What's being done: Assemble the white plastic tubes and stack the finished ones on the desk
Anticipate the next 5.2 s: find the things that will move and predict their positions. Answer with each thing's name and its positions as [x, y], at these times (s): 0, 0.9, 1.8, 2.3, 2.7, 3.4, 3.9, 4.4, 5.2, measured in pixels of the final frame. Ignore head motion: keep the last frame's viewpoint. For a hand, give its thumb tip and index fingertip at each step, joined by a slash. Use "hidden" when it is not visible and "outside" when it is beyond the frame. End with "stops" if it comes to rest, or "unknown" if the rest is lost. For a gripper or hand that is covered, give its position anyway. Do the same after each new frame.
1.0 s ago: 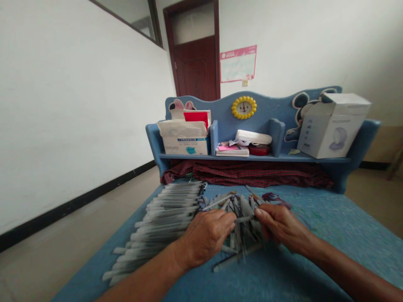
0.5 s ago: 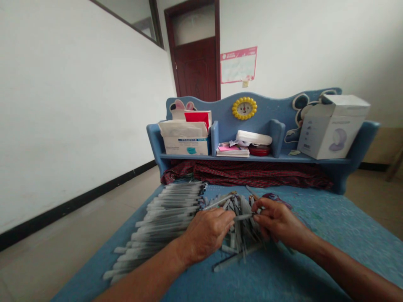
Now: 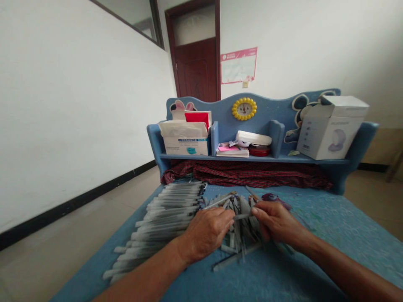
translucent white pen tube: [240, 216] [241, 218] [238, 216] [211, 202] [237, 219] [247, 245] [262, 226] [273, 213] hidden
left hand: [231, 223]/[232, 223] [231, 224]/[232, 228] [229, 221]/[231, 221] [210, 203]/[211, 209] [231, 227]/[233, 230] [239, 255]/[227, 258] unknown
right hand: [251, 212]/[254, 220] [256, 221]/[257, 217] [253, 213]/[254, 220] [278, 199]/[277, 203] [252, 231]/[251, 225] [259, 249]/[267, 260] unknown

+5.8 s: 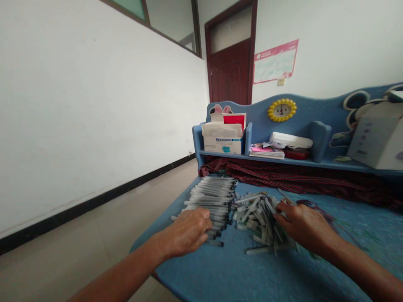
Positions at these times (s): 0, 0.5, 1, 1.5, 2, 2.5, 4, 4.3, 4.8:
translucent white pen tube: [189, 223] [197, 223] [261, 206] [268, 205] [265, 205] [263, 206] [261, 205] [261, 208] [245, 197]
left hand: [204, 236]/[204, 240] [217, 229]/[217, 232] [255, 213]/[256, 211] [259, 208]/[256, 215] [256, 208]/[253, 215] [254, 209]/[251, 216] [252, 209]/[248, 216] [253, 211]/[250, 217] [242, 199]/[240, 206]
right hand: [280, 214]/[279, 216] [268, 216]/[268, 220] [274, 202]/[282, 220] [285, 205]/[291, 215] [279, 204]/[286, 214] [277, 202]/[281, 210] [276, 204]/[279, 206] [275, 205]/[277, 211] [308, 187]/[313, 190]

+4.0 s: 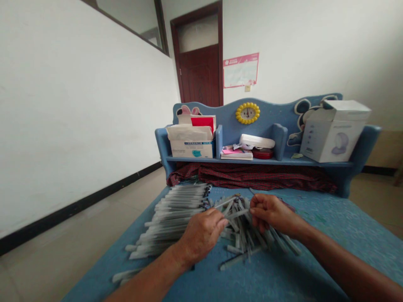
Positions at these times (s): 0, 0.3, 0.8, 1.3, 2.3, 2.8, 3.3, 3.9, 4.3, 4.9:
translucent white pen tube: [235, 215] [234, 218] [217, 208] [219, 208] [242, 234] [253, 215] [261, 202] hidden hidden hidden
thin dark pen refill: hidden hidden [259, 193] [260, 205] hidden hidden hidden hidden hidden hidden
left hand: [225, 221]/[222, 230] [226, 223]/[224, 231] [215, 211]/[213, 220] [216, 213]/[214, 222] [234, 239]/[232, 247] unknown
right hand: [248, 211]/[251, 213] [248, 212]/[250, 218] [275, 189]/[279, 191] [269, 218]/[271, 222] [253, 239]/[261, 243] unknown

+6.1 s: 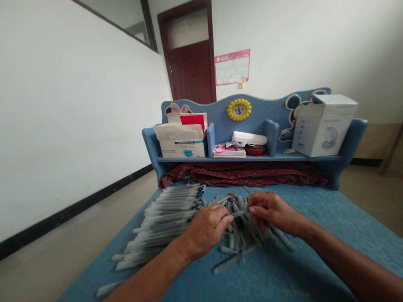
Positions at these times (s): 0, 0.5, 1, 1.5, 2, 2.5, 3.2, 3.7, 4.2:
translucent white pen tube: [237, 214] [237, 215] [237, 214] [237, 215] [237, 215] [236, 215] [234, 212] [216, 202] [221, 204]
thin dark pen refill: hidden hidden hidden hidden hidden [251, 210] [250, 208] [248, 197] [254, 215]
left hand: [232, 218]/[229, 227] [232, 219]/[229, 227] [232, 218]/[229, 227] [231, 219]/[228, 229] [232, 219]/[228, 228] [230, 218]/[226, 226] [228, 216]/[224, 224] [213, 203]/[210, 212] [218, 208]/[215, 217]
right hand: [246, 210]/[250, 215] [246, 206]/[255, 217] [246, 210]/[247, 211] [252, 216]/[253, 211] [252, 218]/[248, 217] [261, 212]/[259, 212] [259, 210]/[261, 212] [267, 200]/[268, 204] [254, 220]/[261, 225]

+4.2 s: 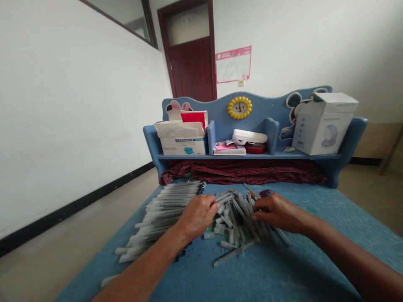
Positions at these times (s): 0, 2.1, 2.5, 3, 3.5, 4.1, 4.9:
translucent white pen tube: [220, 200] [284, 202] hidden hidden hidden hidden hidden
translucent white pen tube: hidden hidden hidden [160, 269] [167, 272] [236, 201] [232, 203]
left hand: [218, 204]/[215, 213] [204, 215]/[196, 231] [227, 208]/[225, 205] [155, 277]/[155, 280] [155, 283]/[152, 292] [231, 207]/[231, 211] [224, 209]/[225, 216]
right hand: [253, 216]/[259, 221] [294, 208]/[292, 213] [247, 205]/[248, 205] [246, 206]/[250, 212] [240, 213]/[247, 222] [244, 193]/[253, 206] [246, 198]/[251, 202]

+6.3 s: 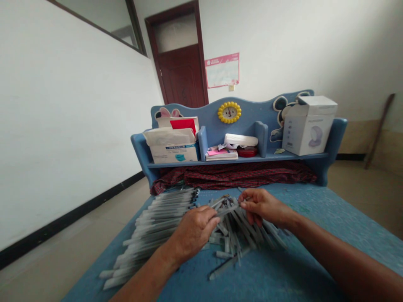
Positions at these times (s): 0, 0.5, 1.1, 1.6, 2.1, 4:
translucent white pen tube: [225, 211] [226, 214] [226, 213] [198, 201] [204, 208] hidden
left hand: [219, 219]/[218, 226] [218, 221]/[217, 228] [218, 221]/[216, 229] [194, 206]/[192, 215] [199, 213]/[197, 221] [204, 228]/[200, 234]
right hand: [237, 204]/[241, 208] [241, 210]/[243, 207] [240, 209]/[241, 210] [259, 186]/[259, 187] [239, 236]/[241, 243] [238, 216]/[234, 216]

